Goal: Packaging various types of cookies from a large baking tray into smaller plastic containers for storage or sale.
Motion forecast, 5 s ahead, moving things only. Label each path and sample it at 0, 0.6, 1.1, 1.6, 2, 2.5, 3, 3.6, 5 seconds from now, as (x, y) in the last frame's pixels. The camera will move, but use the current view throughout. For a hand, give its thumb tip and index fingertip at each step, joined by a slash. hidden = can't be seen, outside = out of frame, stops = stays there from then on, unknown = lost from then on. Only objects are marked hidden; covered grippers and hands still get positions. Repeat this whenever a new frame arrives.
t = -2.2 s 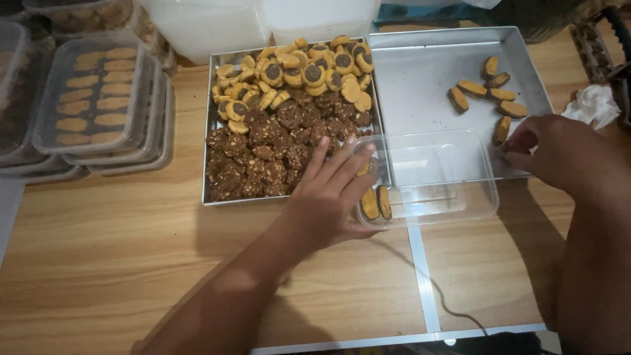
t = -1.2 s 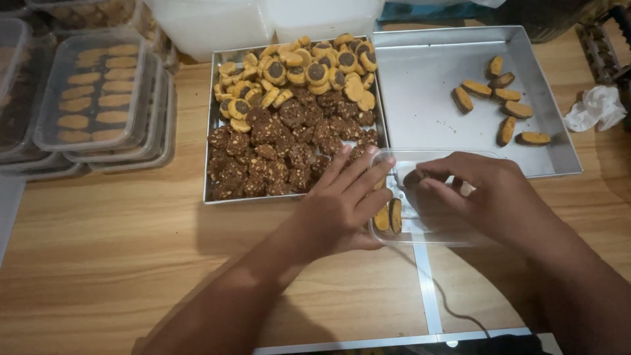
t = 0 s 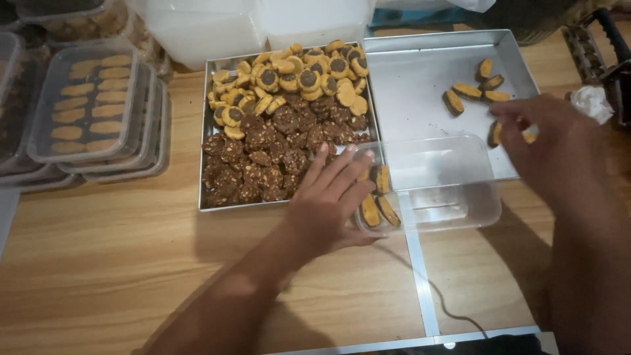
clear plastic container: (426, 184) (424, 176) (426, 175) (424, 184) (423, 183) (424, 183) (424, 172) (419, 173) (427, 186)
oblong yellow-brown cookie: (496, 133) (496, 133) (494, 121) (409, 197) (403, 201) stops
oblong yellow-brown cookie: (508, 110) (508, 110) (508, 110) (508, 110) (508, 110) (508, 110) (510, 109) (479, 125) (413, 168)
left hand: (384, 239)/(374, 184) (381, 225)/(391, 193) (384, 222)/(388, 193) (387, 231)/(392, 183) (388, 227)/(390, 181) (388, 230)/(390, 181) (387, 219)/(382, 173) (389, 220)/(379, 169) (395, 232)/(391, 176)
right hand: (507, 121)/(495, 108) (496, 155)/(492, 141) (486, 135)/(494, 127) (413, 227)/(409, 206) (416, 223)/(401, 214) (408, 227)/(391, 189) (513, 118)/(509, 106) (479, 140)/(488, 130) (419, 196)/(411, 171)

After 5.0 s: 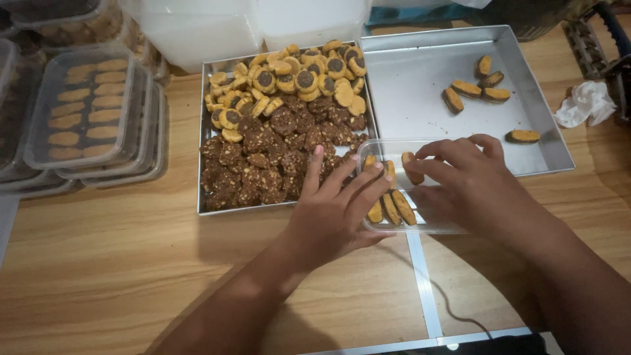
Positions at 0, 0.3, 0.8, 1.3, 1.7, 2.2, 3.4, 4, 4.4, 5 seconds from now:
oblong yellow-brown cookie: (412, 168) (411, 166) (412, 168) (401, 171) (400, 171) (394, 164) stops
oblong yellow-brown cookie: (523, 136) (523, 136) (523, 136) (523, 136) (523, 136) (523, 136) (474, 141) (420, 198) (417, 189) (411, 195)
left hand: (395, 233)/(389, 176) (395, 233)/(388, 177) (396, 231)/(387, 175) (398, 231)/(387, 177) (391, 232)/(383, 181) (393, 230)/(379, 179) (388, 224)/(379, 173) stops
right hand: (418, 196)/(410, 171) (425, 179)/(412, 166) (434, 187)/(421, 175) (416, 204)/(403, 192) (419, 214)/(410, 196) (547, 105)/(539, 109) (466, 147)/(465, 148) (428, 194)/(444, 203) (428, 205)/(423, 206) (520, 109)/(497, 97)

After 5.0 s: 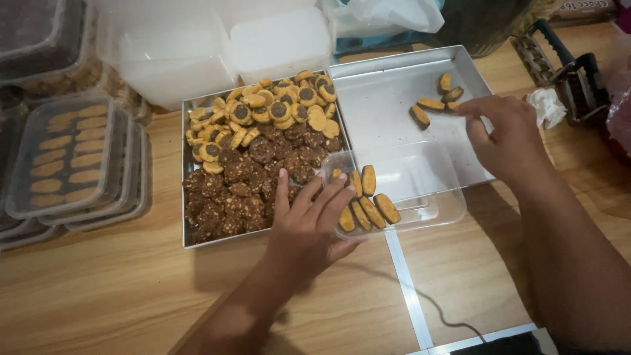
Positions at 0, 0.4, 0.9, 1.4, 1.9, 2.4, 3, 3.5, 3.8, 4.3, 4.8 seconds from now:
oblong yellow-brown cookie: (419, 116) (423, 122) (432, 131) (435, 129) (440, 126) (445, 123) (400, 175) (393, 177) (383, 176) stops
right hand: (478, 120)/(457, 111) (447, 141)/(426, 122) (446, 150)/(431, 135) (449, 148)/(443, 132) (453, 160)/(442, 138) (443, 150)/(456, 111) (410, 190)/(405, 163) (404, 206)/(390, 191) (408, 212)/(384, 188) (409, 210)/(383, 189) (472, 121)/(472, 86)

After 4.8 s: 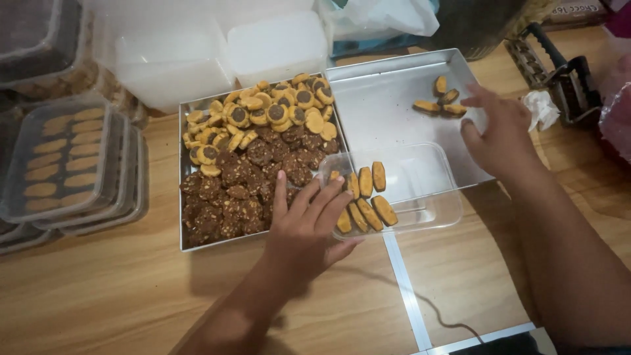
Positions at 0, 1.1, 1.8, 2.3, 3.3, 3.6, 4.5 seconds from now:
oblong yellow-brown cookie: (454, 110) (455, 127) (409, 188) (399, 205) stops
oblong yellow-brown cookie: (426, 106) (426, 106) (426, 106) (426, 106) (426, 106) (433, 125) (429, 138)
right hand: (468, 122)/(467, 88) (451, 132)/(445, 123) (417, 212)/(410, 193) (407, 229)/(398, 209) (456, 137)/(438, 106) (454, 137)/(434, 118) (439, 158)/(443, 135)

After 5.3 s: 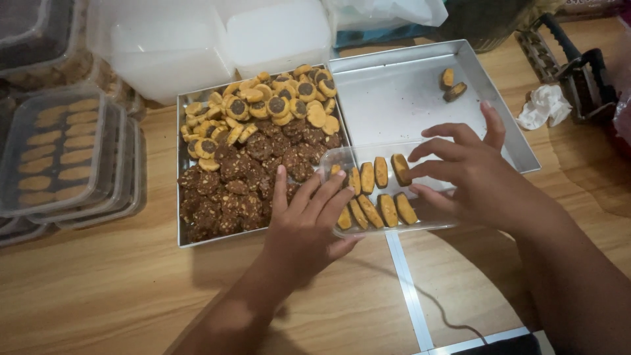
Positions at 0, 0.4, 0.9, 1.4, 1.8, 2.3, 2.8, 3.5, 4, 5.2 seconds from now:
oblong yellow-brown cookie: (400, 169) (386, 168) stops
oblong dark brown and yellow cookie: (455, 92) (455, 92) (452, 95) (446, 123) (450, 133) (443, 136) (415, 180) (399, 167) stops
right hand: (413, 193)/(409, 183) (459, 135)/(443, 128) (471, 122)/(459, 90) (467, 122)/(447, 112) (449, 146)/(445, 128) (438, 157)/(454, 133) (421, 188)/(414, 181) (505, 117)/(480, 105) (473, 115)/(462, 81) (472, 93)/(456, 80)

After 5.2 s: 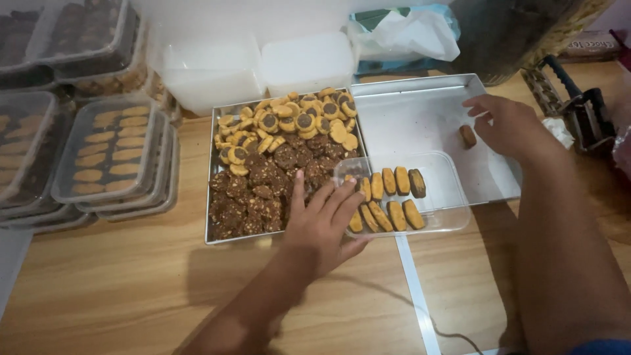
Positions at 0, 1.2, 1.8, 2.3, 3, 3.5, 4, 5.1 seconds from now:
clear plastic container: (401, 193) (396, 190) (393, 191) (392, 190) (392, 194) (391, 194) (392, 195) (383, 193)
oblong yellow-brown cookie: (467, 136) (430, 174) (427, 178) (414, 186) stops
left hand: (376, 236)/(361, 195) (372, 232)/(358, 193) (372, 235)/(359, 192) (372, 235)/(353, 191) (256, 165)/(251, 160) (257, 164)/(250, 158) (252, 163)/(248, 151) (250, 165)/(253, 152)
right hand: (480, 120)/(465, 108) (430, 190)/(430, 181) (424, 164)/(449, 180) (426, 157)/(422, 146) (429, 153)/(425, 157) (425, 156)/(425, 167) (425, 158)/(425, 172) (407, 154)/(413, 168)

